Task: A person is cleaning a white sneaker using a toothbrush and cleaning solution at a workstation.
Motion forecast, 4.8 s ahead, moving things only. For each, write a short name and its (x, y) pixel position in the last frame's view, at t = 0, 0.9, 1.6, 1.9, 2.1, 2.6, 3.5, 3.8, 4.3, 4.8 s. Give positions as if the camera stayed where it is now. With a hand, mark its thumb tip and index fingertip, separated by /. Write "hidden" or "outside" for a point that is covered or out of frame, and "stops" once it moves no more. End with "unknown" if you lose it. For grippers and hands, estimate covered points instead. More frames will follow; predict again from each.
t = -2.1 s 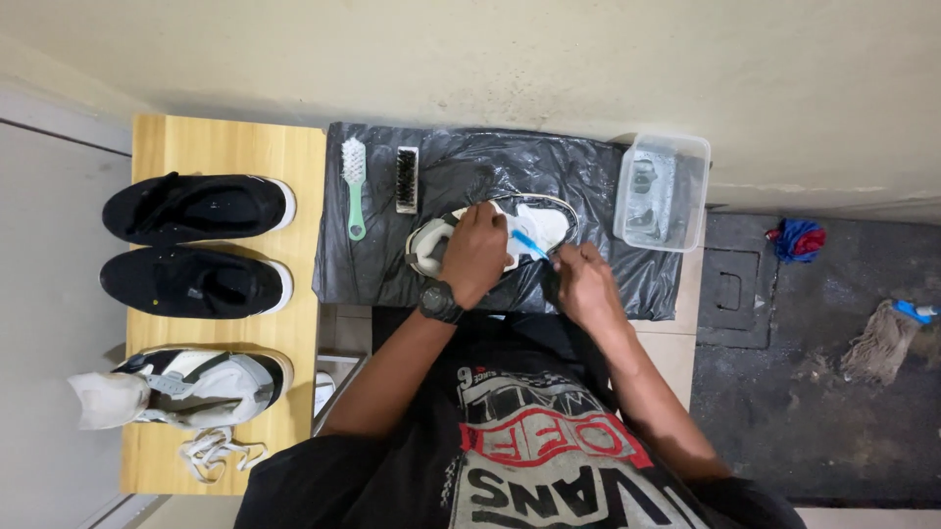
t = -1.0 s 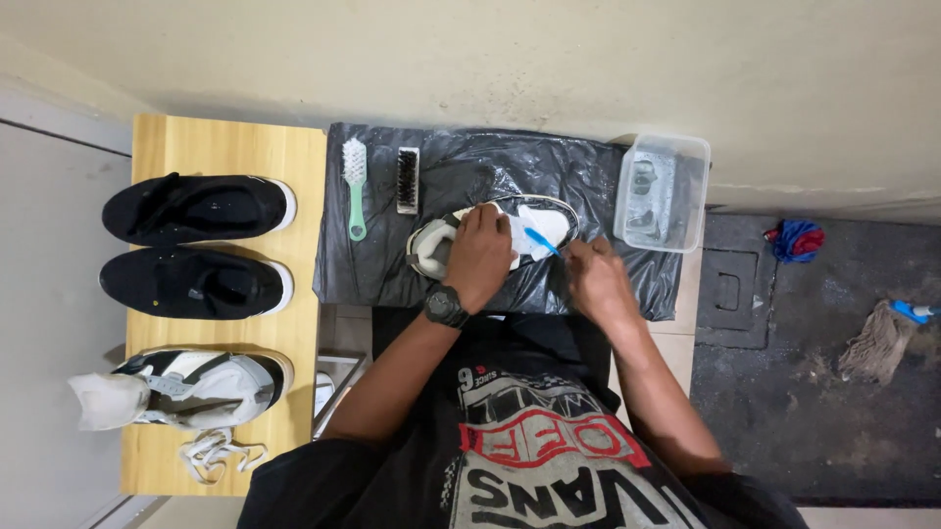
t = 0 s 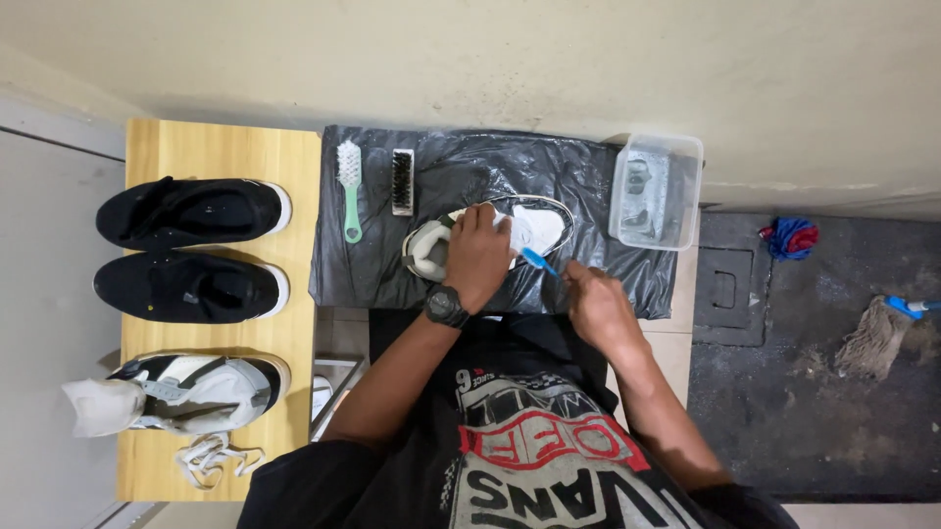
blue toothbrush: (547, 267) (557, 259) (569, 228) (563, 236) (560, 256) (558, 232) (551, 233) (534, 217) (556, 240) (538, 222)
right hand: (570, 290)/(561, 284) (578, 300)/(572, 282) (600, 248)/(589, 242) (591, 267)/(579, 255) (585, 283)/(576, 274) (584, 256)/(576, 245) (569, 251)/(564, 247) (556, 235)/(548, 230) (584, 270)/(576, 250) (563, 236)/(553, 237)

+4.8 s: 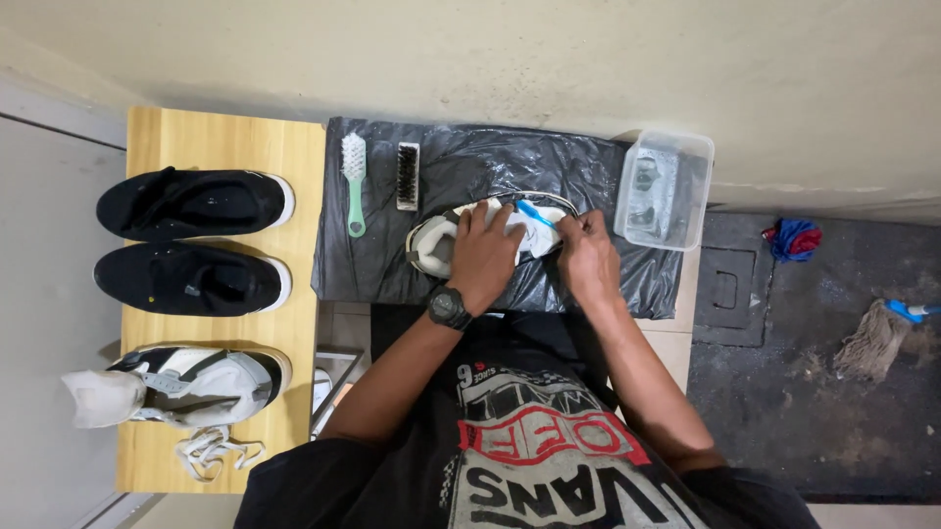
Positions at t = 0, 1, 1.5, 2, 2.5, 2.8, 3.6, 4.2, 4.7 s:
blue toothbrush: (544, 220) (542, 219) (550, 246) (549, 242) (542, 232) (560, 249) (549, 226) (583, 236) (546, 216)
right hand: (568, 235)/(558, 236) (563, 236)/(556, 230) (571, 269)/(565, 263) (569, 265)/(561, 260) (565, 252)/(556, 250) (584, 275)/(575, 267) (578, 243)/(567, 241) (605, 256)/(598, 248) (570, 226)/(563, 227)

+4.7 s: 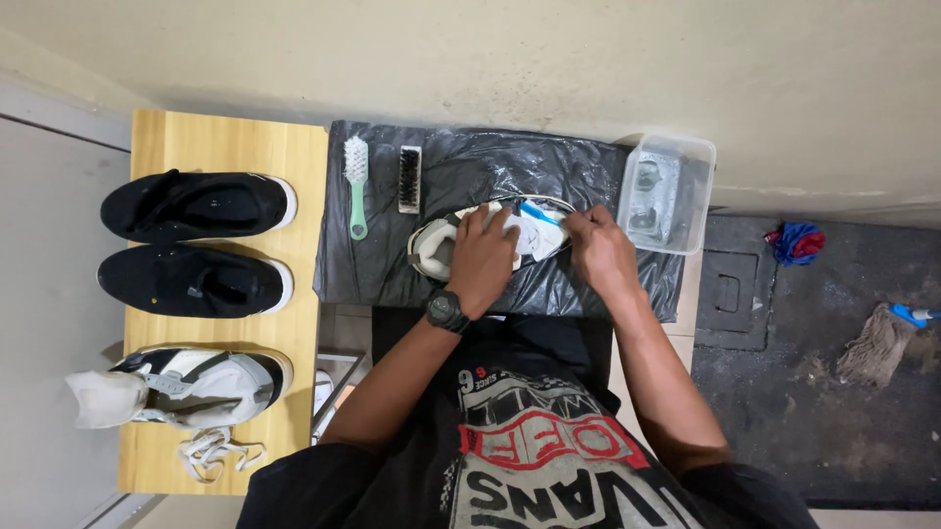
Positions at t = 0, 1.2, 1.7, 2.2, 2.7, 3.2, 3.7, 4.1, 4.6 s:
blue toothbrush: (548, 219) (573, 227) (563, 271) (580, 236) (556, 261) (560, 255) (553, 239) (558, 264) (545, 231)
right hand: (572, 230)/(565, 230) (591, 246)/(589, 242) (587, 289)/(578, 284) (604, 259)/(595, 251) (583, 295)/(571, 282) (586, 281)/(579, 274) (577, 267)/(569, 256) (588, 277)/(579, 272) (564, 252)/(556, 246)

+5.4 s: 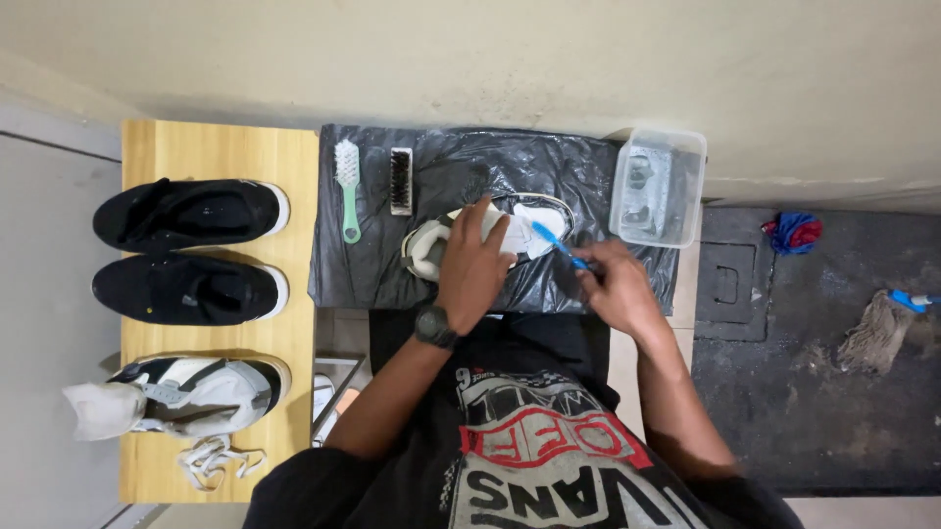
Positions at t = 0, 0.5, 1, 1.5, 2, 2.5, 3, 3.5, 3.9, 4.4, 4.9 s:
white sneaker with dark panels and cream sole: (491, 234) (494, 234) (499, 236) (503, 233) (512, 213) (513, 212) (513, 212) (509, 207) (502, 208) (499, 204) (504, 195)
blue toothbrush: (565, 251) (673, 189) (652, 184) (650, 180) (655, 178) (678, 211) (635, 227) (516, 254) (543, 181) (502, 262) (545, 198)
left hand: (515, 259)/(505, 220) (505, 248)/(477, 206) (456, 286)/(467, 245) (462, 274)/(452, 259) (489, 264)/(474, 258) (493, 279)/(474, 249) (499, 268)/(467, 237) (491, 240)/(466, 201) (481, 233)/(476, 197) (471, 234)/(468, 202) (497, 274)/(459, 227)
right hand: (581, 274)/(574, 254) (687, 218)/(681, 203) (662, 212)/(653, 204) (657, 212)/(651, 201) (663, 214)/(658, 202) (672, 245)/(679, 229) (635, 258)/(638, 236) (533, 283)/(526, 273) (560, 220)/(550, 208) (521, 292)/(510, 279) (566, 237)/(558, 220)

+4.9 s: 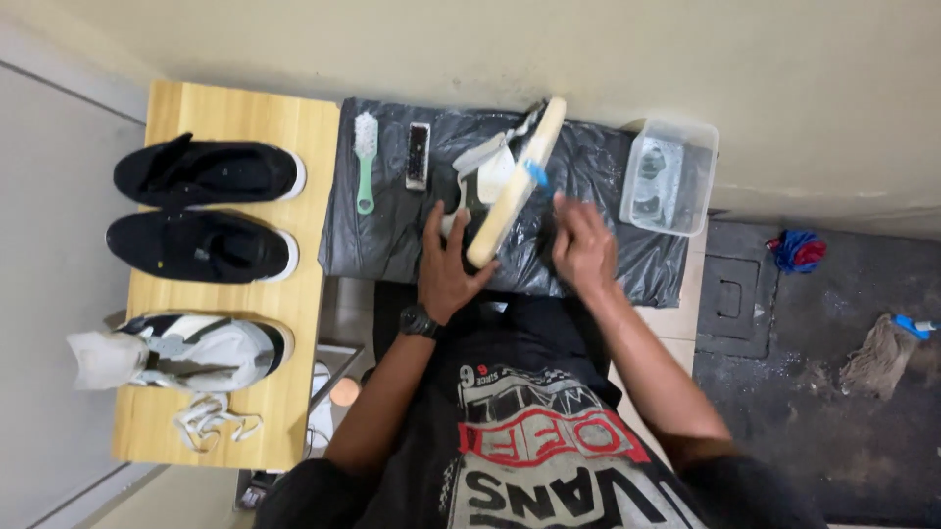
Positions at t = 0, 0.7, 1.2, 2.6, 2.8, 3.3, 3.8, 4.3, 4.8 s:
blue toothbrush: (544, 182) (514, 230) (527, 210) (504, 257) (498, 289) (538, 184) (531, 160) (511, 246) (541, 161)
left hand: (496, 259)/(460, 208) (496, 263)/(459, 217) (499, 274)/(467, 229) (483, 265)/(472, 225) (489, 265)/(473, 224) (490, 270)/(474, 225) (496, 262)/(476, 219) (504, 272)/(481, 227) (501, 270)/(484, 226)
right hand: (564, 221)/(556, 203) (539, 261)/(523, 250) (557, 243)/(542, 230) (547, 283)/(528, 274) (535, 307)/(515, 300) (568, 219)/(552, 205) (554, 202)/(540, 183) (534, 279)/(525, 259) (561, 204)/(549, 188)

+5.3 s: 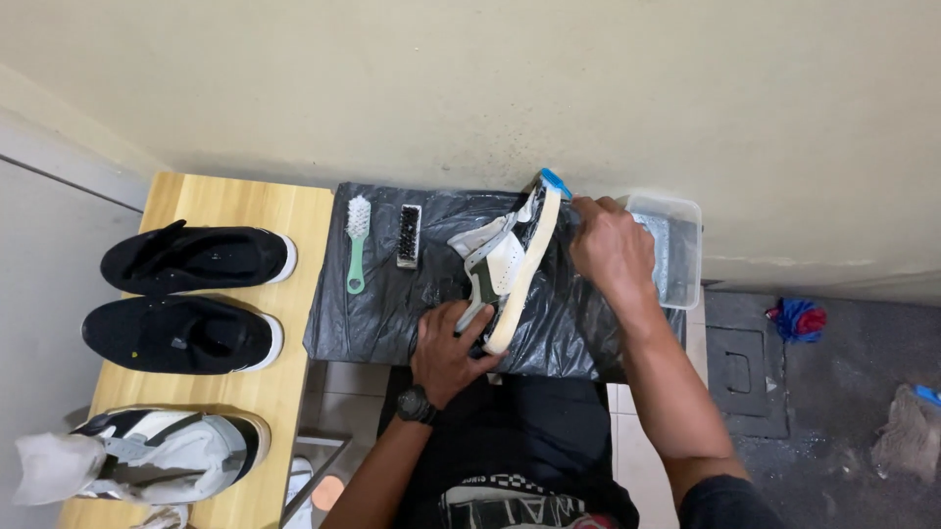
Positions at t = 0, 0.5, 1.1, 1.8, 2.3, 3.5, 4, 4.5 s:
white sneaker with dark panels and cream sole: (509, 263) (510, 268) (500, 280) stops
blue toothbrush: (563, 191) (538, 282) (594, 248) (520, 305) (546, 279) (503, 311) (526, 289) (456, 351)
left hand: (502, 346)/(492, 307) (489, 347)/(461, 287) (452, 344)/(451, 290) (462, 340)/(448, 287) (467, 334)/(446, 283) (470, 336)/(440, 279) (473, 337)/(436, 279) (476, 341)/(439, 280)
right hand: (588, 226)/(571, 207) (564, 327)/(547, 309) (611, 293)/(599, 271) (548, 341)/(531, 328) (571, 318)/(558, 304) (528, 342)/(516, 332) (543, 329)/(532, 324) (489, 376)/(472, 367)

